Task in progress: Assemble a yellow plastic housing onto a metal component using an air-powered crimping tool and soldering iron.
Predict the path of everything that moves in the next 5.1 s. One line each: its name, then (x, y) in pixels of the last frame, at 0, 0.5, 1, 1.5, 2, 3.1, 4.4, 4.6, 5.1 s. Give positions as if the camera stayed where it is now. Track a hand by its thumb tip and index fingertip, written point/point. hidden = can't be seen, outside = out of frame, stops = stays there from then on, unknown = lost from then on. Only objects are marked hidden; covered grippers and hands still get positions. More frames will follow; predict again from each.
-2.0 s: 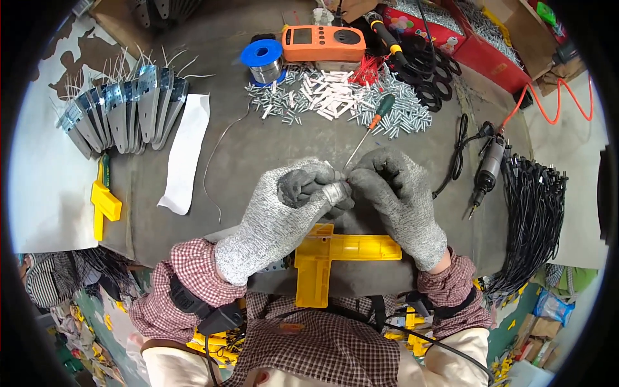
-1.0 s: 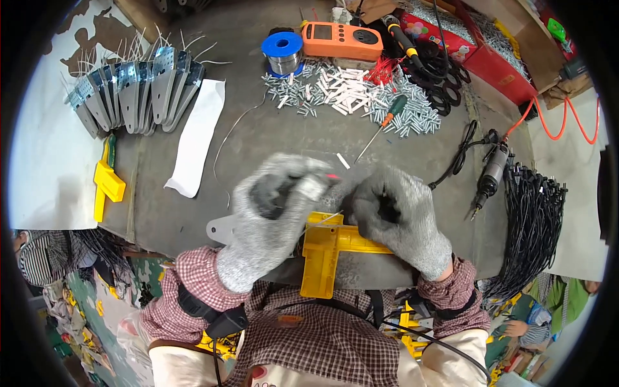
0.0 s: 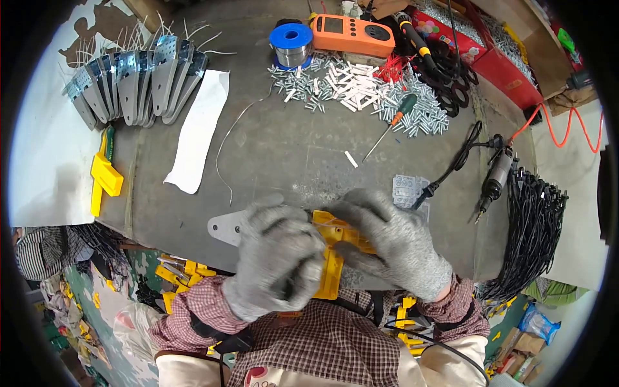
yellow plastic housing with metal plate: (329, 234) (344, 229) (343, 235) (343, 235) (343, 235) (347, 242) (353, 244) (342, 233) (342, 233)
left hand: (323, 257)/(315, 236) (325, 259)/(330, 240) (335, 212)/(342, 197) (344, 213)/(348, 200) (343, 211)/(347, 189) (351, 222)/(358, 195) (341, 220)/(366, 209) (338, 206)/(349, 194) (302, 234)/(323, 220)
right hand: (349, 238)/(342, 218) (358, 198)/(361, 191) (365, 198)/(356, 198) (366, 194)/(355, 187) (361, 206)/(357, 196) (363, 215)/(369, 205) (363, 221)/(361, 200) (360, 220)/(360, 196) (359, 196)/(358, 193)

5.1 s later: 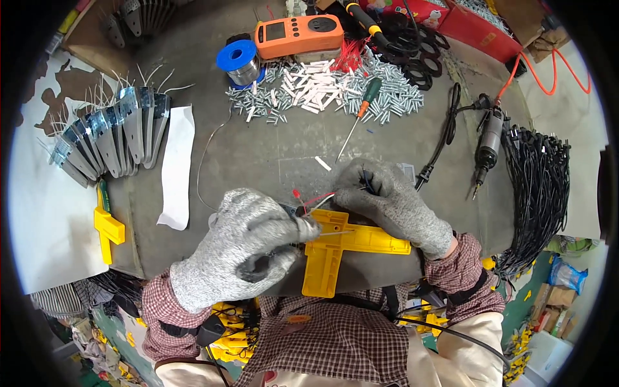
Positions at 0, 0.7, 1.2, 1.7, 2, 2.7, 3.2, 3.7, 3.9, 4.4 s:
yellow plastic housing with metal plate: (327, 238) (339, 238) (331, 237) (332, 238) (332, 240) (324, 253) (327, 251) (325, 235) (327, 240) (304, 252)
red indicator light with wires: (297, 194) (333, 202) (331, 196) (330, 190) (329, 187) (325, 190) (305, 201) (305, 206) (295, 199) (289, 213)
black power cord: (450, 124) (438, 125) (438, 125) (438, 125) (438, 125) (431, 125) (429, 124) (432, 120) (431, 119) (377, 190)
strand of solder wire: (203, 156) (203, 156) (203, 156) (203, 156) (203, 156) (203, 156) (203, 156) (203, 156) (203, 156) (193, 131)
left hand: (287, 249)/(302, 233) (320, 241)/(334, 215) (327, 234)/(326, 215) (330, 224)/(328, 209) (327, 226)/(329, 208) (320, 236)/(319, 213) (321, 237)/(334, 217) (314, 212)/(321, 187) (314, 232)/(331, 207) (199, 197)/(209, 179)
right hand: (340, 198)/(340, 195) (377, 250)/(375, 222) (356, 201)/(346, 191) (351, 219)/(344, 199) (348, 227)/(342, 204) (343, 228)/(337, 206) (347, 228)/(340, 204) (343, 216)/(339, 201) (341, 214)/(339, 201) (383, 128)/(388, 81)

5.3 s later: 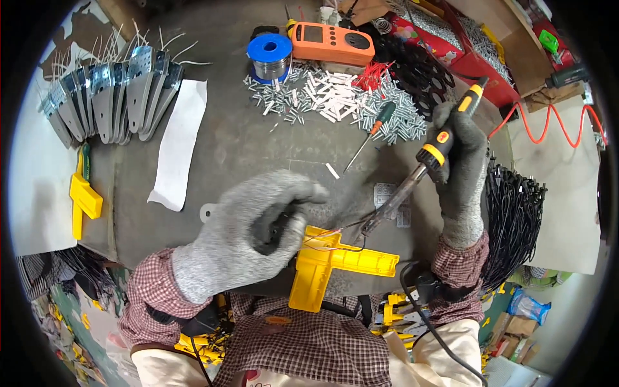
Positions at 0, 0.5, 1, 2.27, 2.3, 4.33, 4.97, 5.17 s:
yellow plastic housing with metal plate: (318, 253) (318, 253) (318, 253) (318, 253) (318, 253) (330, 250) stops
black power cord: (388, 203) (388, 203) (388, 203) (388, 203) (388, 203) (388, 203) (442, 155) (440, 154)
black and yellow soldering iron: (437, 148) (412, 141) (409, 141) (415, 170) (415, 170) (397, 50) stops
strand of solder wire: (289, 160) (274, 148) (272, 156) (285, 181) (284, 181) (214, 137) stops
left hand: (294, 214)/(314, 190) (317, 218)/(333, 192) (321, 217)/(340, 194) (320, 262)/(350, 233) (320, 263)/(350, 234) (303, 243)/(321, 218) (301, 261)/(316, 250) (304, 261)/(317, 256)
right hand: (458, 108)/(437, 117) (426, 103)/(408, 117) (421, 106)/(402, 120) (428, 136)/(412, 127) (429, 136)/(413, 127) (360, 237)/(353, 230) (346, 190)/(350, 185) (345, 193)/(351, 190)

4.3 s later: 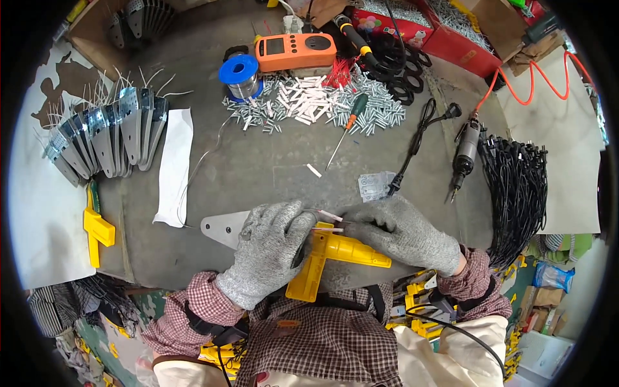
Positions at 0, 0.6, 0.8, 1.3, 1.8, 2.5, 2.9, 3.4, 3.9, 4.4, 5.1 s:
yellow plastic housing with metal plate: (321, 245) (316, 244) (315, 244) (321, 247) (323, 246) (303, 214) (306, 212) (303, 211) (299, 217) (297, 208) (299, 216)
green and orange screwdriver: (351, 121) (351, 121) (351, 121) (351, 121) (351, 121) (390, 154) (341, 206) (335, 212) (337, 170) (338, 134) (350, 116)
left hand: (298, 242)/(309, 216) (296, 259)/(307, 246) (299, 259)/(308, 252) (315, 252)/(324, 231) (314, 252)/(327, 232) (311, 254)/(307, 230) (316, 250)/(312, 227) (312, 249)/(309, 228) (388, 149)/(394, 76) (294, 244)/(287, 213) (304, 255)/(309, 198)
right hand: (349, 229)/(343, 223) (330, 185)/(336, 181) (331, 188)/(337, 185) (329, 189)/(335, 187) (330, 192)/(334, 185) (409, 165)/(397, 142) (336, 211)/(343, 196) (333, 226)/(323, 206) (338, 165)/(337, 151) (348, 123)/(340, 115) (394, 180)/(386, 162)

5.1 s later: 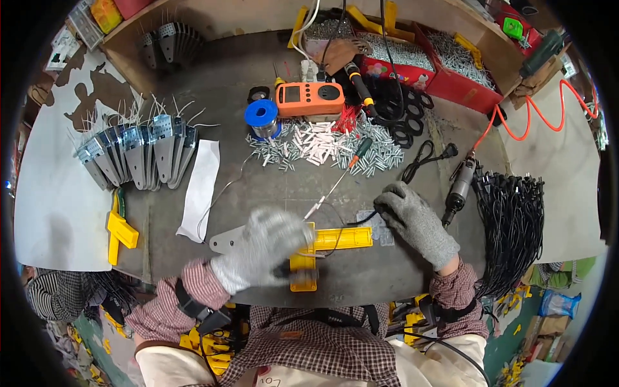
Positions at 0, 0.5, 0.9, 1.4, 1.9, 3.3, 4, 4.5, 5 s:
black power cord: (412, 169) (417, 186) (411, 190) (412, 200) (410, 200) (399, 208) stops
air-powered tool with orange hose: (460, 187) (460, 187) (460, 187) (460, 187) (460, 187) (453, 174) (438, 208) (439, 209) hidden
left hand: (308, 274)/(315, 227) (316, 225)/(312, 188) (329, 264)/(326, 224) (308, 270)/(312, 254) (318, 289)/(312, 257) (392, 184)/(402, 164) (371, 179)/(369, 170) (359, 29)/(362, 31) (406, 354)/(409, 352)
right hand: (391, 216)/(384, 200) (396, 239)/(391, 219) (384, 239)/(378, 220) (381, 244)/(374, 229) (327, 249)/(303, 230) (471, 180)/(478, 174) (430, 234)/(453, 210) (417, 203)/(426, 187) outside

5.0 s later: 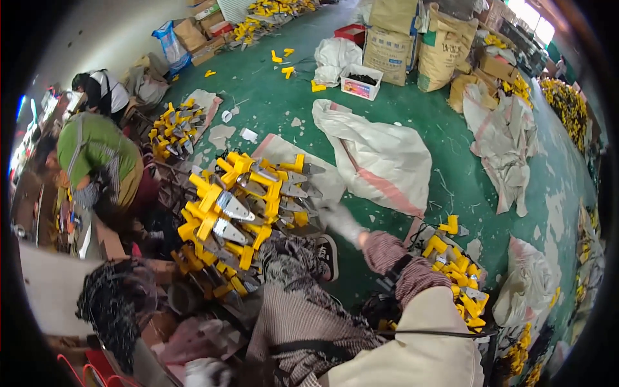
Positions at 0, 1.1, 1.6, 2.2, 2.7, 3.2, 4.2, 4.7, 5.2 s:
white woven sack with pink stripe: (379, 160) (373, 152) (292, 118) (49, 314) hidden hidden hidden hidden hidden
left hand: (226, 375)/(224, 369) (312, 282)/(313, 257) (321, 191)/(264, 124) unknown
right hand: (316, 213)/(314, 208) (420, 159)/(416, 155) (478, 104)/(462, 80) unknown

